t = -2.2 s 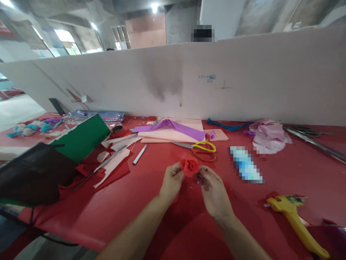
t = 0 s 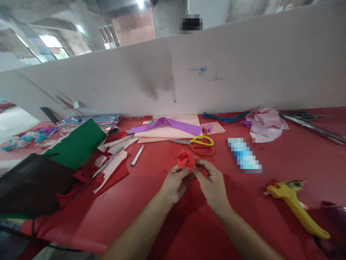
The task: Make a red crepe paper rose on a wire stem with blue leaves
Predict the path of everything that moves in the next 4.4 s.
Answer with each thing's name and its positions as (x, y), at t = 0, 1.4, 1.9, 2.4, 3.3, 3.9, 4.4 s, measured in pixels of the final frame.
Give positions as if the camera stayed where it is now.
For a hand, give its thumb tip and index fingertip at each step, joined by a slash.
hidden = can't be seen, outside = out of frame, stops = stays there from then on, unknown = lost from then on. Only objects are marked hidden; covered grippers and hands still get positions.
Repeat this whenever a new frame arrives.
red crepe paper rose on wire stem: (186, 161) (187, 160) (188, 162) (185, 160) (182, 159) (160, 150) (160, 150)
long blue crepe paper strip: (224, 119) (224, 119) (224, 119) (224, 119) (224, 119) (224, 119) (219, 106)
left hand: (192, 167)/(191, 163) (189, 170)/(190, 165) (192, 171)/(190, 166) (190, 170)/(187, 167) (188, 167)/(182, 166) (168, 155)/(163, 157) (167, 156)/(164, 156)
right hand: (193, 166)/(191, 164) (195, 166)/(195, 164) (202, 167)/(195, 167) (197, 165)/(194, 164) (207, 162)/(202, 164) (222, 118)/(220, 122) (230, 101)/(230, 100)

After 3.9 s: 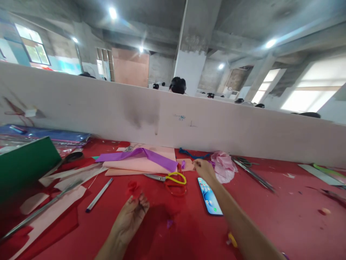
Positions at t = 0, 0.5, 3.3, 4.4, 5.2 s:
red crepe paper rose on wire stem: (133, 190) (133, 188) outside outside outside
long blue crepe paper strip: (194, 155) (192, 146) (136, 224) stops
scissors with yellow and red handles: (168, 180) (168, 180) (170, 180) outside outside
left hand: (141, 197)/(135, 200) (140, 198)/(136, 196) outside outside outside
right hand: (195, 160)/(193, 163) (201, 145)/(200, 144) (176, 189)/(174, 185) outside outside

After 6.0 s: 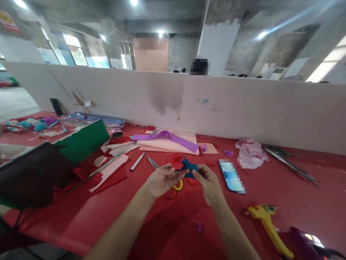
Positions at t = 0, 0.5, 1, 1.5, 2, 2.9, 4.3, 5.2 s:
red crepe paper rose on wire stem: (177, 162) (178, 168) (175, 166) (178, 168) (178, 168) (177, 169) (180, 168) (178, 167)
small blue crepe paper piece: (189, 168) (191, 175) (192, 175) (190, 180) (191, 180) (194, 175) (190, 178) (182, 178)
left hand: (176, 169)/(173, 168) (177, 176)/(179, 171) (172, 174)/(174, 169) (174, 176)/(173, 174) (175, 175)/(178, 172) (176, 176)/(180, 166) (181, 175)/(175, 169) (179, 174)/(172, 171)
right hand: (193, 170)/(194, 171) (196, 172)/(196, 166) (200, 175)/(201, 168) (199, 182)/(194, 175) (202, 177)/(202, 172) (194, 173)/(192, 169) (185, 177)/(184, 174) (190, 177)/(185, 176)

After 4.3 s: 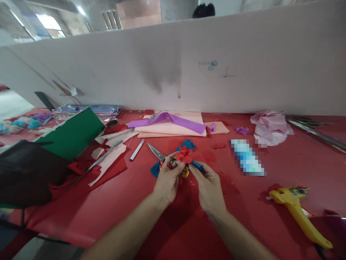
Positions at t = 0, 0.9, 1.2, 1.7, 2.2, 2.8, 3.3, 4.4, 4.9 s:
red crepe paper rose on wire stem: (184, 155) (181, 154) (185, 156) (188, 157) (197, 154) (198, 154) (190, 164) (184, 169) (178, 156)
small blue crepe paper piece: (197, 166) (188, 167) (189, 168) (189, 166) (195, 165) (195, 167) (194, 175) (192, 179) (184, 166)
left hand: (185, 164)/(178, 156) (183, 162)/(174, 159) (184, 162)/(181, 162) (187, 164)/(185, 163) (181, 161)/(182, 155) (184, 167)/(187, 165) (188, 170)/(184, 162) (188, 170)/(186, 170) (187, 165)/(183, 165)
right hand: (191, 165)/(189, 162) (197, 165)/(191, 165) (189, 167)/(189, 163) (190, 166)/(189, 162) (196, 166)/(199, 166) (197, 167)/(198, 165) (193, 174)/(197, 169) (191, 174)/(193, 171) (187, 174)/(189, 169)

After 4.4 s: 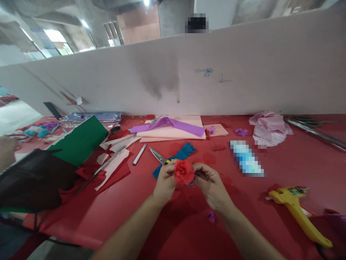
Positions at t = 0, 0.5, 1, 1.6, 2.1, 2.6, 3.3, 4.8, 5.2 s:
red crepe paper rose on wire stem: (184, 172) (177, 159) (181, 158) (183, 155) (183, 155) (184, 155) (185, 157) (158, 145) (165, 152)
small blue crepe paper piece: (191, 181) (184, 169) (187, 166) (187, 165) (189, 166) (192, 165) (190, 172) (189, 169) (186, 172)
left hand: (187, 173)/(186, 173) (186, 168)/(183, 168) (186, 166)/(185, 164) (187, 166)/(184, 166) (188, 169)/(184, 170) (188, 167)/(184, 171) (188, 167)/(188, 164) (170, 154)/(167, 155) (177, 159)/(177, 159)
right hand: (190, 176)/(192, 173) (187, 176)/(188, 171) (192, 170)/(191, 169) (196, 166)/(196, 170) (196, 167)/(199, 171) (195, 169)/(198, 163) (191, 168)/(192, 163) (192, 166)/(189, 167) (189, 167)/(187, 170)

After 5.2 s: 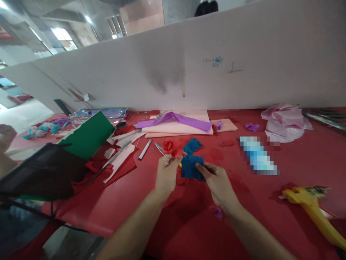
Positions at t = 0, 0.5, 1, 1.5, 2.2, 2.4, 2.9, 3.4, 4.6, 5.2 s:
red crepe paper rose on wire stem: (171, 147) (178, 153) (184, 156) (187, 155) (186, 149) (189, 148) (192, 148) (189, 146) (195, 150) (198, 151)
small blue crepe paper piece: (192, 168) (194, 169) (197, 167) (195, 164) (194, 156) (193, 159) (191, 162) (191, 162) (191, 165) (193, 167)
left hand: (183, 154)/(183, 154) (188, 158)/(188, 159) (197, 162)/(195, 160) (191, 159)/(192, 159) (184, 162)/(181, 145) (180, 163)/(179, 142) (198, 171)/(197, 169) (197, 164)/(199, 170) (196, 165)/(192, 162) (198, 169)/(193, 161)
right hand: (196, 163)/(193, 166) (195, 164)/(193, 167) (201, 162)/(198, 163) (194, 166)/(193, 167) (194, 165)/(193, 166) (194, 165)/(194, 167) (194, 164)/(193, 166) (195, 165)/(194, 166) (202, 163)/(198, 164) (199, 163)/(201, 165)

